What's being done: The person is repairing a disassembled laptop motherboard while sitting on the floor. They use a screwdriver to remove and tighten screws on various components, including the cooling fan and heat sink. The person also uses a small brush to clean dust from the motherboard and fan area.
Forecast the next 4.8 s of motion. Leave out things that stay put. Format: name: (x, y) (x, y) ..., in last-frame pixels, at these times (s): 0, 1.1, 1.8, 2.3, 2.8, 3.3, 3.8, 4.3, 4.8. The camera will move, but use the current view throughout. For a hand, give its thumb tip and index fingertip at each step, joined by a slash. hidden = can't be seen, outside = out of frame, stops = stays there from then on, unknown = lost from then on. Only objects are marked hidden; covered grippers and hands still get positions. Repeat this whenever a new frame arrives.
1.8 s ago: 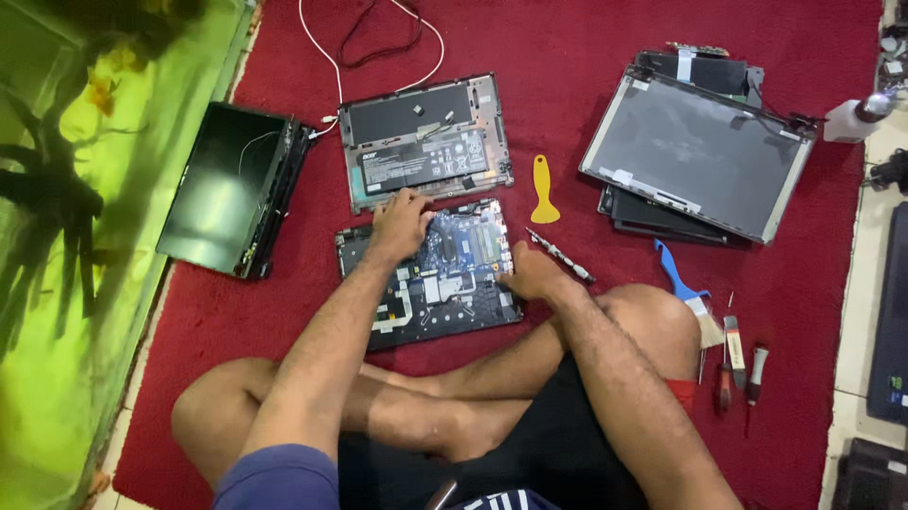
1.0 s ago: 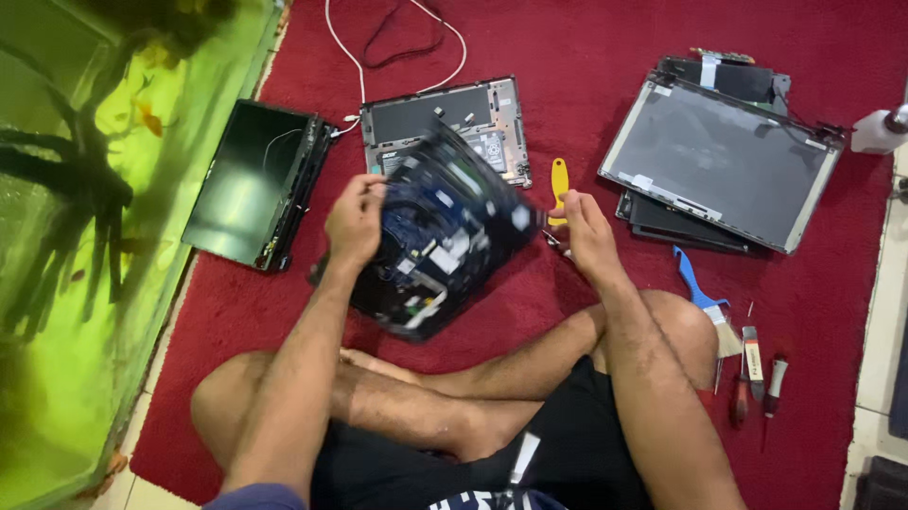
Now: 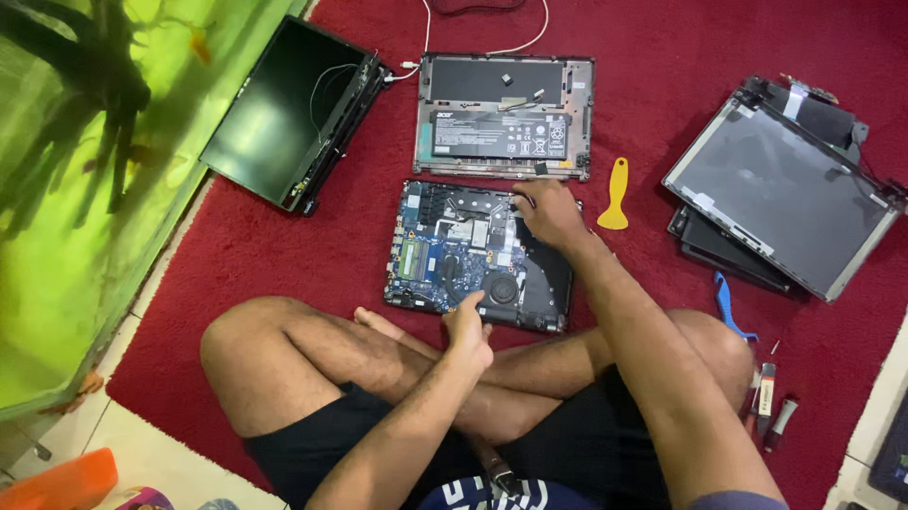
black and silver screwdriver: hidden (607, 240) (539, 243) (542, 242) (555, 249) (567, 256) (552, 269) (559, 254) (569, 252)
left hand: (484, 285)/(464, 301) (462, 233)/(467, 217) (458, 235)/(465, 223) (458, 241)/(466, 228) (458, 239)/(466, 226) (461, 241)/(468, 228) (461, 241)/(465, 227) (466, 246)/(473, 233) (374, 238)/(379, 234)
right hand: (517, 196)/(512, 190) (608, 258)/(614, 244) (529, 259)/(536, 248) (530, 254)/(538, 247) (545, 263)/(549, 253) (550, 272)/(557, 264) (539, 286)/(538, 277) (539, 269)/(542, 260) (555, 265)/(561, 240)

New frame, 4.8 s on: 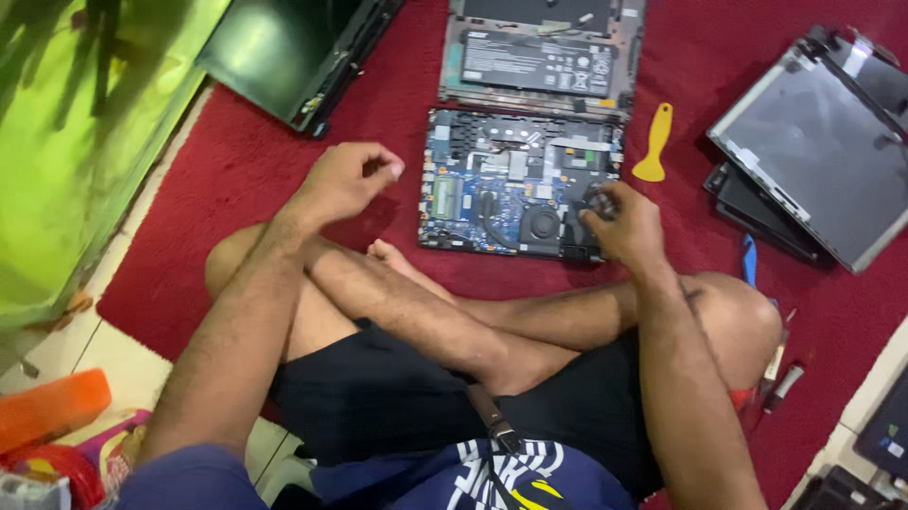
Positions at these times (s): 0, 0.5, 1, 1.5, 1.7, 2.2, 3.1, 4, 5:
black and silver screwdriver: (602, 205) (472, 240) (453, 238) (454, 255) (453, 273) (469, 239) (469, 255) (492, 233) (492, 228)
left hand: (400, 171)/(404, 167) (427, 224)/(431, 221) (421, 199)/(425, 200) (423, 200)/(427, 200) (430, 215)/(435, 215) (438, 254)/(448, 249) (442, 248)/(445, 241) (456, 241)/(450, 242) (457, 243)/(458, 244)
right hand: (584, 218)/(594, 192) (464, 250)/(470, 241) (450, 247)/(455, 239) (456, 256)/(450, 254) (463, 274)/(449, 264) (471, 242)/(463, 234) (471, 258)/(467, 250) (481, 242)/(485, 238) (478, 238)/(483, 235)

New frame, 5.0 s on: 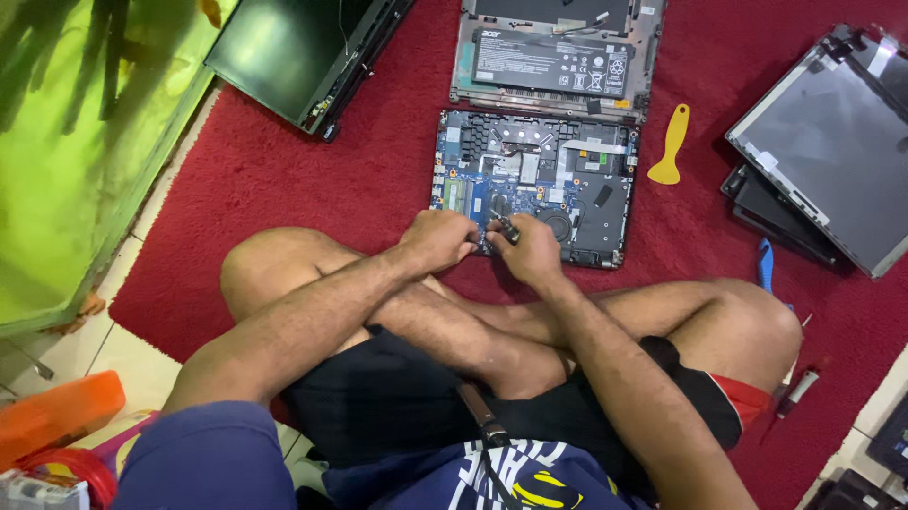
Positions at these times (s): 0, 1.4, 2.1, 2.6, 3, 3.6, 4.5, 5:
black and silver screwdriver: (505, 229) (544, 234) (675, 203) (682, 213) stops
slim gray-handled screwdriver with black cap: (797, 392) (797, 392) (797, 392) (843, 393) (886, 393) outside (516, 274) (516, 278)
left hand: (470, 245)/(470, 245) (478, 245)/(482, 238) (470, 256)/(478, 238) (476, 209)/(472, 205) (476, 216)/(471, 211) (471, 247)/(477, 239) stops
right hand: (490, 239)/(496, 236) (508, 242)/(509, 227) (676, 227)/(693, 218) (772, 359)/(772, 359) (770, 374)/(785, 384) outside (493, 261)/(490, 256) (490, 254)/(498, 257)

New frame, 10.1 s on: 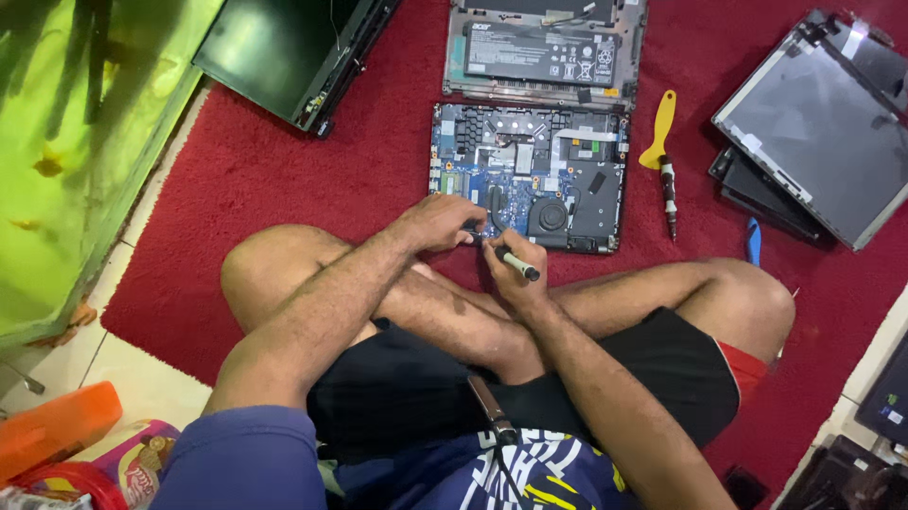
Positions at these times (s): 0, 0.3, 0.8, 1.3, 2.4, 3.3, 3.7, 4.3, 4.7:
black and silver screwdriver: (668, 195) (668, 195) (668, 195) (668, 195) (668, 195) (673, 178) (717, 163) (494, 230) (500, 230)
slim gray-handled screwdriver with black cap: (516, 264) (518, 261) (517, 261) (518, 261) (558, 245) (645, 201) stops
left hand: (472, 241)/(478, 231) (472, 241)/(479, 231) (471, 243)/(472, 237) (472, 242)/(478, 233) (467, 236)/(468, 230) (439, 236)/(431, 239) (434, 228)/(422, 231) (462, 239)/(455, 235) (453, 256)/(455, 253)
right hand: (487, 246)/(491, 246) (487, 242)/(492, 243) (486, 243)/(491, 244) (488, 244)/(493, 244) (516, 231)/(525, 229) (646, 210)/(672, 203) (696, 188)/(710, 181) (493, 244)/(489, 231) (490, 243)/(493, 233)

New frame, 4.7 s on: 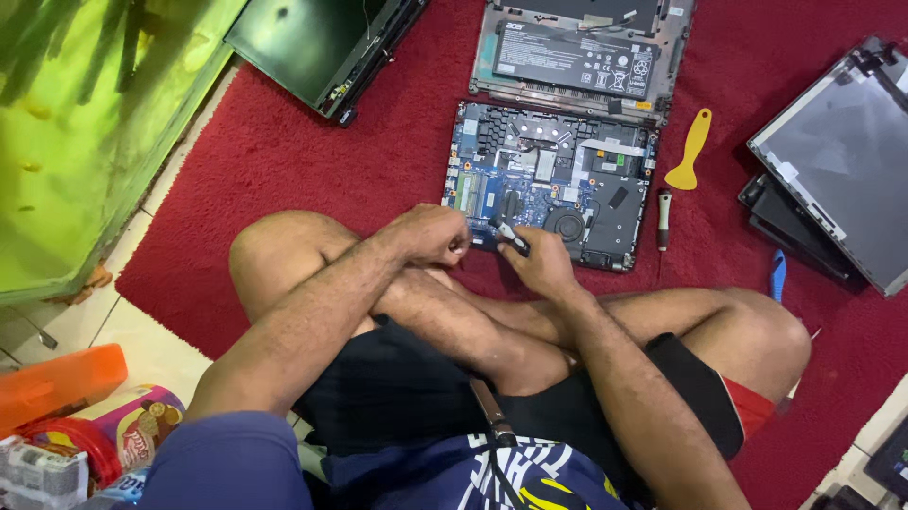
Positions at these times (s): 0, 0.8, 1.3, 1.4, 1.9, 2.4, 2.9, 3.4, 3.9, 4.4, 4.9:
black and silver screwdriver: (509, 237) (474, 258) (474, 212) (468, 220) (445, 240) hidden hidden hidden hidden (440, 233) (452, 234)
left hand: (458, 258)/(462, 255) (446, 208)/(440, 218) (427, 218)/(426, 216) (416, 216)/(416, 218) (425, 208)/(427, 211) (431, 209)/(433, 212) (440, 216)/(445, 217) (439, 237)/(446, 231) (442, 236)/(449, 226) stops
right hand: (498, 248)/(502, 239) (471, 268)/(467, 249) (469, 220)/(486, 198) (465, 226)/(478, 208) (455, 240)/(451, 233) (460, 240)/(469, 239) (462, 233)/(464, 236) (452, 240)/(449, 229) (452, 239)/(443, 218) (458, 245)/(455, 227) (470, 234)/(466, 224)

